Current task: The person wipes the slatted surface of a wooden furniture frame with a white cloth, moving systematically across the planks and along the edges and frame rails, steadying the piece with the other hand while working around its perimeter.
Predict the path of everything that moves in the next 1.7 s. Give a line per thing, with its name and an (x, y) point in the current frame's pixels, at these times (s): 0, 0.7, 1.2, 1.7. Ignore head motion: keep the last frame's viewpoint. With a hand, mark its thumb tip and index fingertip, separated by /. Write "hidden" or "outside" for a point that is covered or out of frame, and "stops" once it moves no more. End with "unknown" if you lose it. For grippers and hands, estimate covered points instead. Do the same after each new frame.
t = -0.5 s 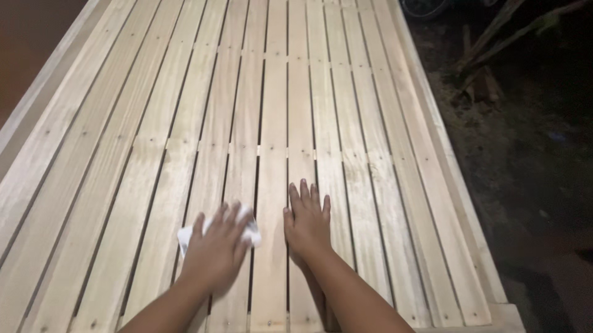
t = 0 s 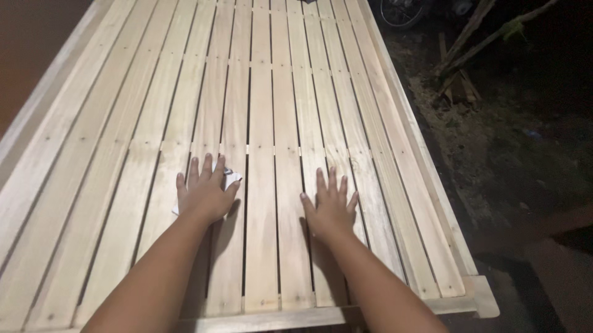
white cloth: (209, 192) (217, 182) stops
left hand: (237, 183)/(220, 156) (242, 190)/(209, 146) (238, 193)/(206, 147) (239, 196)/(208, 149)
right hand: (303, 197)/(321, 169) (303, 176)/(330, 147) (312, 174)/(343, 145) (312, 178)/(340, 149)

